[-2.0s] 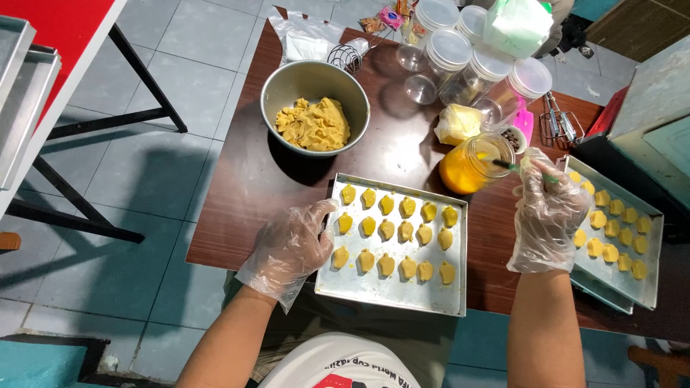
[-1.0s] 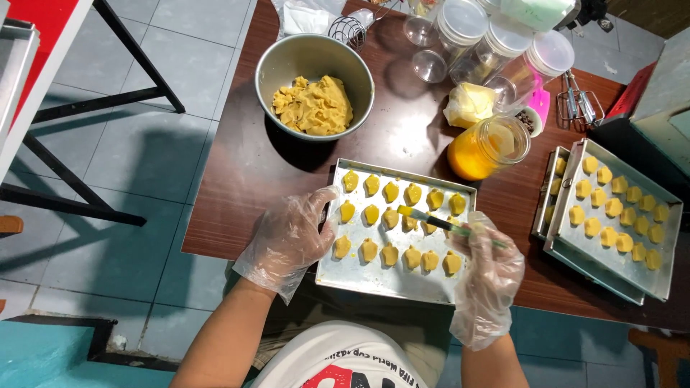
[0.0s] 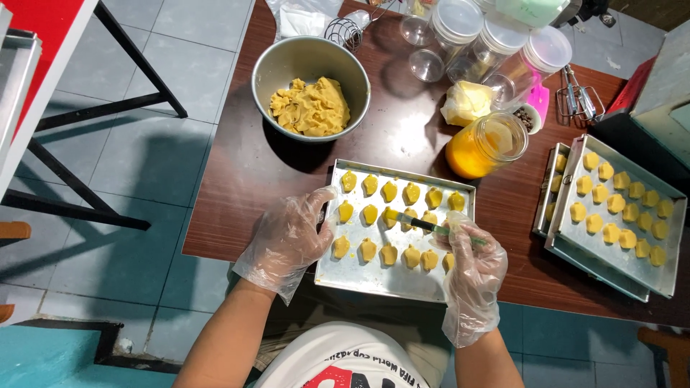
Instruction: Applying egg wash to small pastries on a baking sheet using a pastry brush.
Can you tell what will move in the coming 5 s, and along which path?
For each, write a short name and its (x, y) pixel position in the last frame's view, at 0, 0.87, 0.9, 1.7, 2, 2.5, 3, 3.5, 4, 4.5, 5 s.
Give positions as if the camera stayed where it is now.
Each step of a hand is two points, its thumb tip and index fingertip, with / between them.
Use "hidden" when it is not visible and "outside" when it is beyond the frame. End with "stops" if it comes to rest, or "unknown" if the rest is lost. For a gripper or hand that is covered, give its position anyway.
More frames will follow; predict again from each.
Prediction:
green-handled pastry brush: (436, 228) (441, 241) (443, 244) (449, 243) (450, 236) (456, 252) (455, 223) (558, 170) (530, 145) (533, 149) (538, 154)
right hand: (458, 230)/(460, 227) (463, 244)/(466, 242) (465, 246)/(468, 245) (472, 245)/(474, 243) (471, 242)/(476, 240) (480, 260)/(483, 253) (475, 229)/(478, 226) (571, 182)/(587, 172) (560, 136)/(555, 125) (550, 145)/(560, 137) (567, 150)/(576, 148)

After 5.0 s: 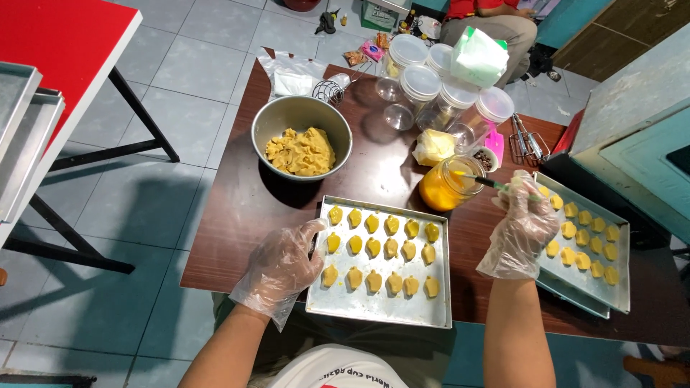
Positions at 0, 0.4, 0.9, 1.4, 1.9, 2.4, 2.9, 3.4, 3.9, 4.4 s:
green-handled pastry brush: (495, 185) (487, 234) (434, 250) (449, 258) (444, 260) (431, 258) (434, 262) (448, 266) stops
right hand: (516, 182)/(524, 180) (513, 237)/(515, 245) (455, 248)/(462, 246) (473, 257)/(476, 256) (463, 258)/(466, 258) (449, 257)/(451, 256) (453, 262)/(456, 260) (467, 267)/(470, 265) stops

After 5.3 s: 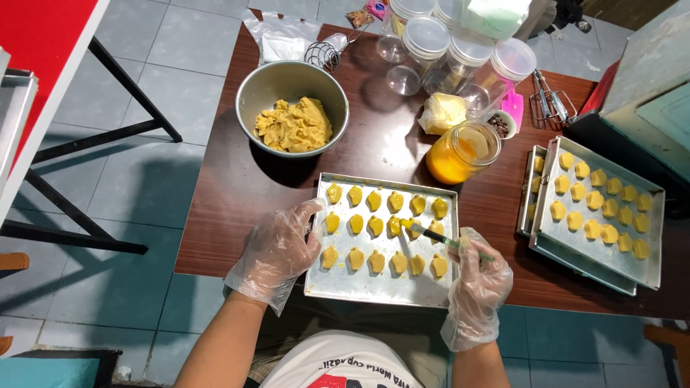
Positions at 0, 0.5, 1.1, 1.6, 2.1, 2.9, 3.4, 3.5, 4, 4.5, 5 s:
green-handled pastry brush: (445, 240) (450, 235) (515, 209) (498, 148) (507, 157) (503, 160) (499, 162) (509, 163) (522, 204) (463, 229) (475, 238)
right hand: (466, 245)/(469, 240) (471, 240)/(477, 238) (562, 226)/(550, 222) (503, 141)/(508, 126) (518, 162)/(533, 147) (513, 167)/(536, 154) (510, 172)/(528, 160) (515, 171)/(537, 159) (557, 212)/(556, 206) (492, 223)/(495, 213) (505, 238)/(513, 224)

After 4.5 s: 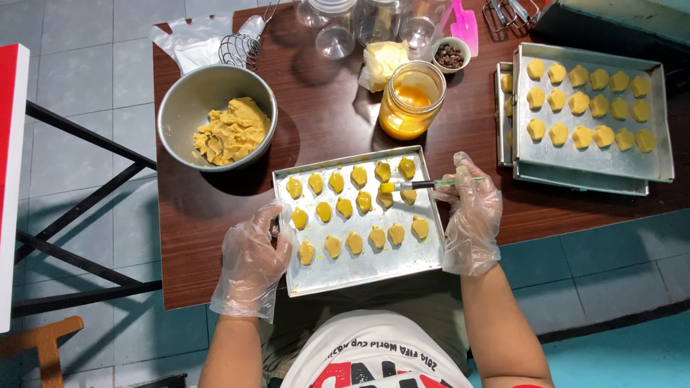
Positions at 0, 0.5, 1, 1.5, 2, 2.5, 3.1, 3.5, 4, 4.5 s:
green-handled pastry brush: (431, 184) (447, 190) (429, 192) (436, 195) (453, 202) (457, 197) (448, 215) (435, 195) (441, 200) (461, 203)
right hand: (457, 169)/(460, 157) (476, 181)/(483, 163) (456, 181)/(462, 164) (464, 186)/(469, 169) (481, 194)/(487, 177) (486, 191)/(491, 177) (477, 212)/(482, 201) (460, 193)/(467, 183) (468, 203)/(472, 191) (490, 200)/(495, 188)

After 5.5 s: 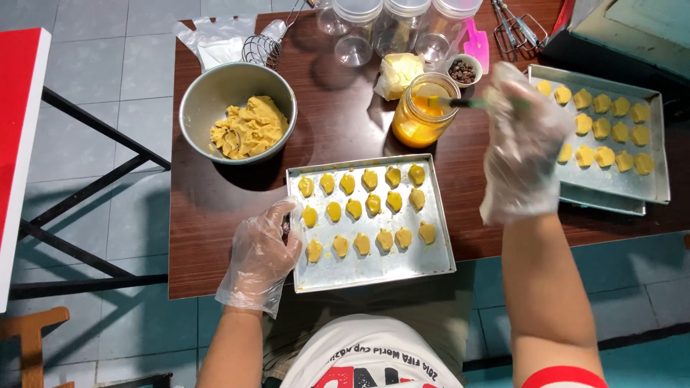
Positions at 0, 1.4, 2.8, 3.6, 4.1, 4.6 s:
green-handled pastry brush: (472, 103) (464, 104) (474, 198) (482, 201) (472, 204) (484, 212)
right hand: (494, 90)/(487, 101) (478, 97)/(479, 86) (506, 190)/(509, 182) (514, 193)/(517, 184) (507, 194)/(508, 185) (521, 203)/(528, 191)

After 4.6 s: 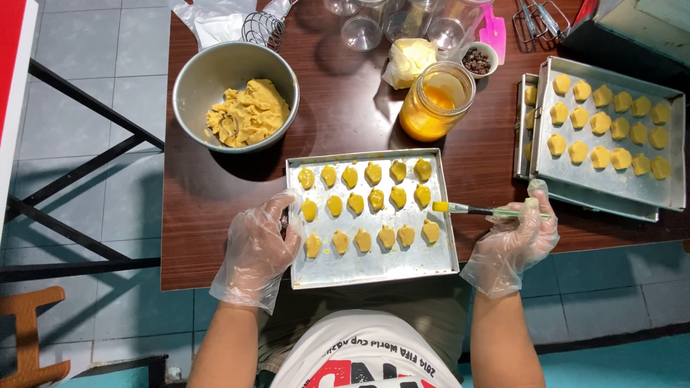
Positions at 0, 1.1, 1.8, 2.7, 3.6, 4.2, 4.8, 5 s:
green-handled pastry brush: (492, 212) (481, 196) (488, 202) (485, 206) (487, 209) (485, 203) (488, 212) (504, 215)
right hand: (533, 204)/(540, 193) (518, 195)/(519, 192) (532, 196)/(524, 200) (527, 199)/(521, 201) (535, 202)/(523, 205) (531, 199)/(525, 199) (535, 202)/(531, 192) (550, 201)/(534, 194)

